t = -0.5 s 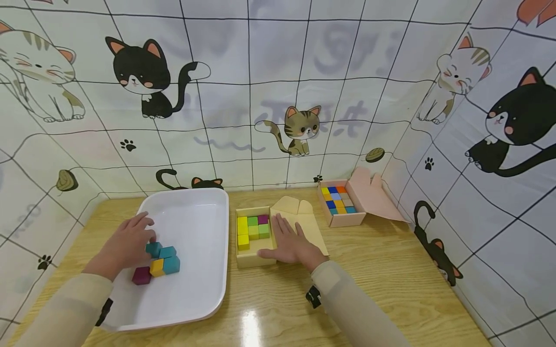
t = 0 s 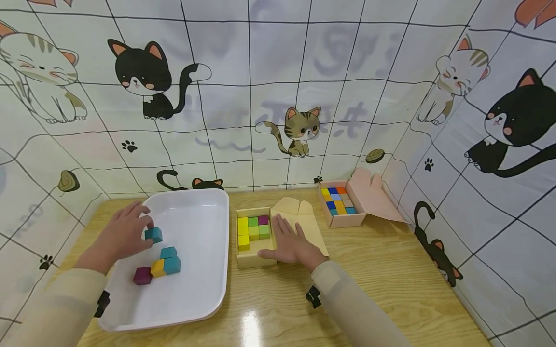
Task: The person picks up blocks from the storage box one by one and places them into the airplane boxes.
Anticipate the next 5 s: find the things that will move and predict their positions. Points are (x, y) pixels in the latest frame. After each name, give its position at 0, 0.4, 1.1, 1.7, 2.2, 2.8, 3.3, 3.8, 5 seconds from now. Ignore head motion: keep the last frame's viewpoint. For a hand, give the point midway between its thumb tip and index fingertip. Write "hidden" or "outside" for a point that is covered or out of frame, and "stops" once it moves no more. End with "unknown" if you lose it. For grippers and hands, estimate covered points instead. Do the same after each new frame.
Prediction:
teal cube block: (154, 235) (169, 221) (215, 215) (242, 222) (253, 231) (257, 236) stops
left hand: (156, 237) (168, 224) (215, 216) (244, 223) (257, 232) (258, 239) (256, 240) (256, 237) (222, 217)

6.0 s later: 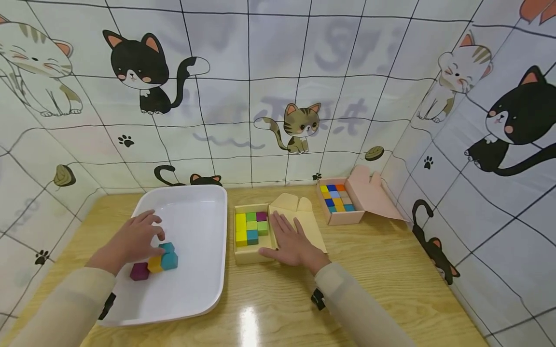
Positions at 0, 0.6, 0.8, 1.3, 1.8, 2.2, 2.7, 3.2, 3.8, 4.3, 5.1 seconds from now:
teal cube block: (166, 248) (166, 246) (166, 245) (167, 244) (176, 228) (200, 217) (242, 217) (257, 225) (263, 231) stops
left hand: (168, 249) (169, 249) (169, 248) (169, 247) (178, 231) (201, 218) (243, 217) (260, 227) (265, 234) (263, 236) (215, 217)

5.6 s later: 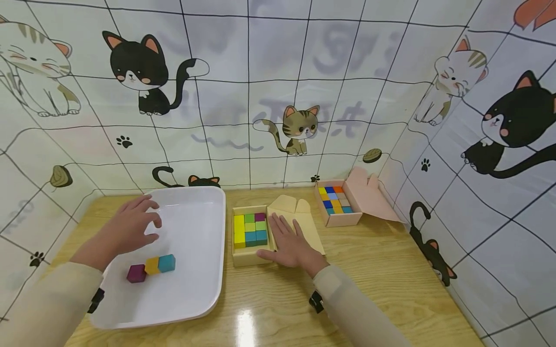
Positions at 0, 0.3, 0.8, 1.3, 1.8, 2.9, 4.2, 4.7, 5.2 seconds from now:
purple cube block: (136, 273) (136, 273) (137, 273) (138, 270) (137, 251) (229, 224) (242, 245) stops
left hand: (162, 235) (148, 255) (142, 276) (139, 275) (138, 255) (229, 226) (241, 248) (242, 243) (235, 233)

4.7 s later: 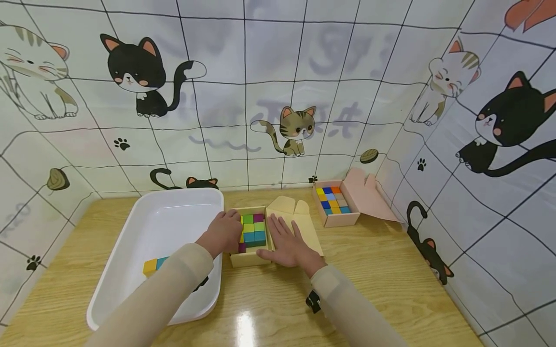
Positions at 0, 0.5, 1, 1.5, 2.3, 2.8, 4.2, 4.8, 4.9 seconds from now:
orange-yellow cube block: (150, 267) (150, 267) (150, 267) (150, 267) (150, 267) (154, 248) (246, 231) (248, 242) (248, 243)
left hand: (241, 244) (233, 234) (186, 242) (157, 268) (152, 270) (154, 251) (249, 238) (251, 244) (251, 245)

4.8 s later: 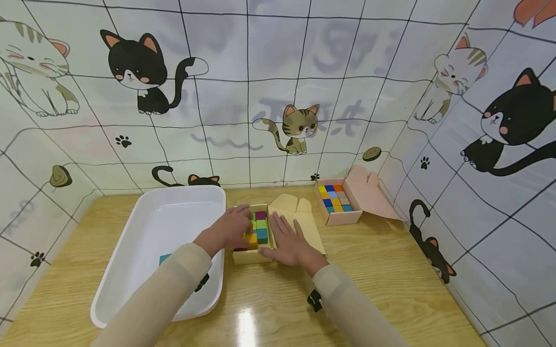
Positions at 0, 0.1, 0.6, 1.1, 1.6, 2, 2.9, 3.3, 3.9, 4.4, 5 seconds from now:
teal cube block: (163, 258) (163, 258) (163, 258) (163, 258) (163, 258) (163, 258) (163, 258) (166, 263) (165, 259) (180, 241) (226, 225)
left hand: (253, 242) (252, 243) (251, 245) (249, 245) (248, 245) (212, 230) (164, 267) (167, 268) (166, 262) (180, 244) (227, 228)

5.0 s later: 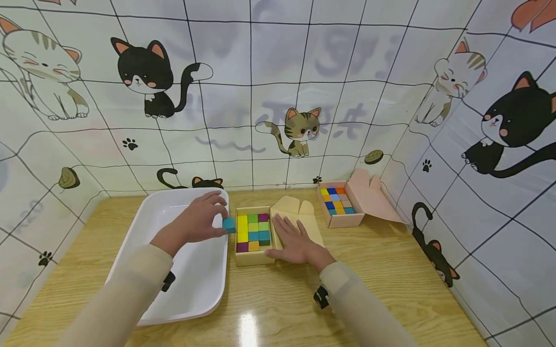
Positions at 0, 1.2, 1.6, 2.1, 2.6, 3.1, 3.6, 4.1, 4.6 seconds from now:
teal cube block: (228, 226) (265, 242) stops
left hand: (230, 229) (267, 244) (263, 246) (261, 246) (257, 232) (188, 222) (140, 245) (133, 241) (133, 241)

